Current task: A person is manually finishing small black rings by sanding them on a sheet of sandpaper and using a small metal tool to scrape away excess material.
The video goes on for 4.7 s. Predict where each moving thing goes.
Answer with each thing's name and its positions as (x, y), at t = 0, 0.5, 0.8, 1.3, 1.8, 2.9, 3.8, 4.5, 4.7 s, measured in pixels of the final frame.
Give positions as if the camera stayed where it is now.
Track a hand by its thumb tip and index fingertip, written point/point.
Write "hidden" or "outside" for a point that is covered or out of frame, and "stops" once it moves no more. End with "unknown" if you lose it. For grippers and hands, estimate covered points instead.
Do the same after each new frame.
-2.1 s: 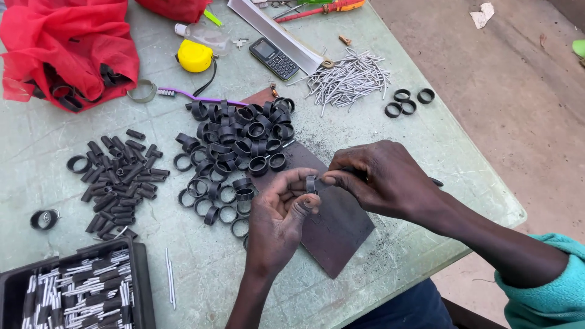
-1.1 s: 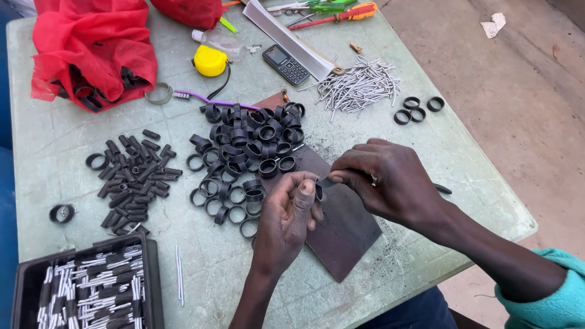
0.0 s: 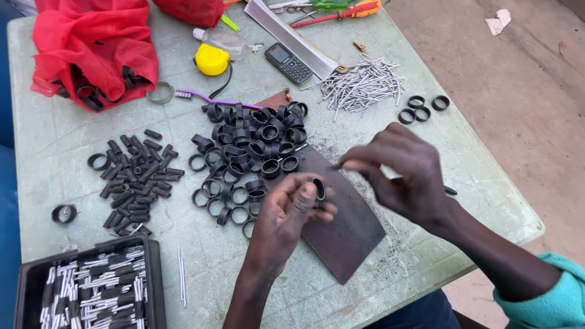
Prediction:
small black ring: (318, 189) (313, 190) (314, 186) (318, 192) (301, 180) (308, 180) (307, 202) stops
small flat metal blade: (342, 165) (339, 188) (340, 179) (341, 183) (328, 177) (326, 186) (325, 188) (332, 197) (320, 193)
left hand: (314, 190)/(326, 181) (332, 200)/(315, 176) (330, 196)/(319, 176) (325, 195)/(326, 189) (306, 184)/(307, 166) (308, 181)/(311, 167) (285, 174)/(321, 212) (283, 171)/(311, 219) (285, 176)/(311, 224)
right hand: (346, 167)/(342, 161) (334, 189)/(327, 194) (328, 181)/(323, 178) (328, 184)/(323, 183) (319, 169)/(310, 173) (322, 181)/(316, 186) (326, 183)/(317, 180) (327, 194)/(319, 199) (321, 188)/(314, 186)

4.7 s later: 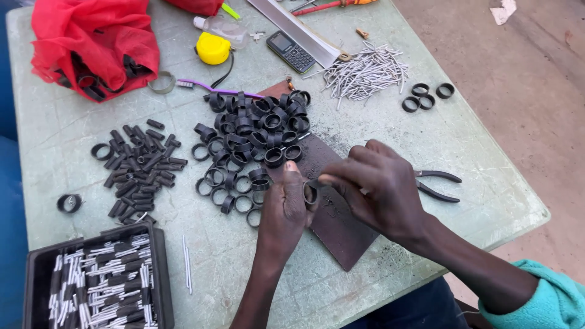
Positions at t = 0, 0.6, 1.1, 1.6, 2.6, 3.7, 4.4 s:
small black ring: (310, 194) (312, 187) (318, 178) (320, 181) (310, 166) (331, 175) (333, 179)
small flat metal blade: (324, 182) (329, 175) (335, 189) (351, 171) (372, 146) hidden hidden
left hand: (290, 165)/(316, 214) (281, 165)/(334, 183) (313, 169)/(321, 168) (318, 170)/(323, 169) (301, 170)/(306, 154) (332, 187)/(321, 162) (336, 190)/(328, 165)
right hand: (326, 177)/(318, 175) (320, 203)/(314, 177) (341, 192)/(336, 184) (339, 182)/(336, 178) (381, 146)/(378, 142) (340, 174)/(334, 161) (344, 177)/(335, 164)

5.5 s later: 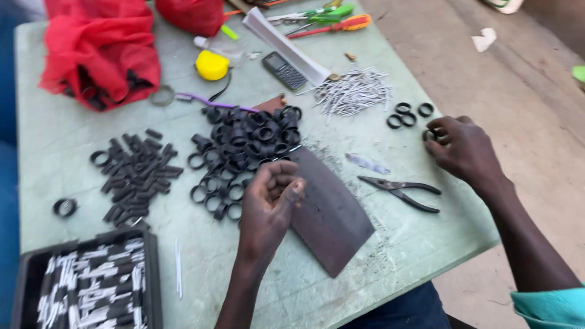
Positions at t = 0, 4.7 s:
small black ring: (430, 136) (431, 109)
left hand: (301, 181)/(298, 168) outside
right hand: (428, 140)/(428, 128) (335, 156)/(323, 156)

